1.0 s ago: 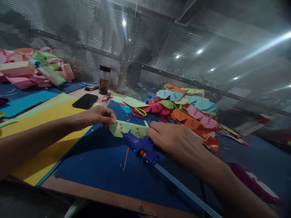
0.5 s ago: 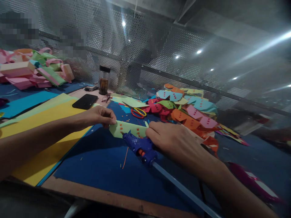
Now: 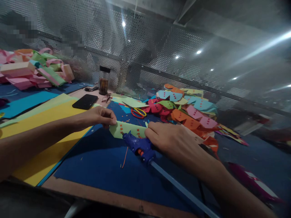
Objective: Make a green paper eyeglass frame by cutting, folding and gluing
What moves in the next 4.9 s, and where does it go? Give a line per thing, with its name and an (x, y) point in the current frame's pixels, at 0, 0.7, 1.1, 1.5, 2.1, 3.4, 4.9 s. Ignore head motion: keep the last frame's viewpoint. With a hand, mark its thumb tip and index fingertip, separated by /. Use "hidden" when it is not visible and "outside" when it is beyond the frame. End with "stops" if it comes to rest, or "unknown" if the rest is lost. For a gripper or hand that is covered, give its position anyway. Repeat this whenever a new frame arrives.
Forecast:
green paper eyeglass frame: (129, 129) (129, 129) (129, 130) (128, 134) stops
blue hot glue gun: (140, 148) (142, 147) (156, 127) (159, 124) (158, 125) (168, 119) (182, 114)
left hand: (118, 123)/(114, 124) (118, 124)/(114, 124) (118, 124)/(114, 125) (120, 126)/(116, 127) (128, 120)/(125, 120) (132, 117)/(127, 122) (145, 108)/(142, 110)
right hand: (156, 131)/(153, 140) (158, 131)/(155, 140) (152, 130)/(156, 132) (148, 128)/(153, 136) (146, 130)/(150, 135) (157, 122)/(158, 129) (169, 118)/(167, 122)

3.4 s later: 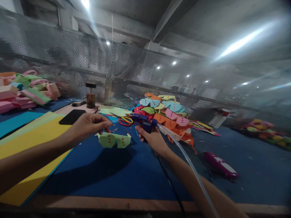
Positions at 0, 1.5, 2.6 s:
blue hot glue gun: (144, 122) (154, 117) (146, 122)
left hand: (114, 124)/(110, 130) (128, 116)/(126, 118) (137, 124)/(134, 124)
right hand: (135, 126)/(139, 132) (144, 121)/(145, 125) (136, 127)/(138, 129)

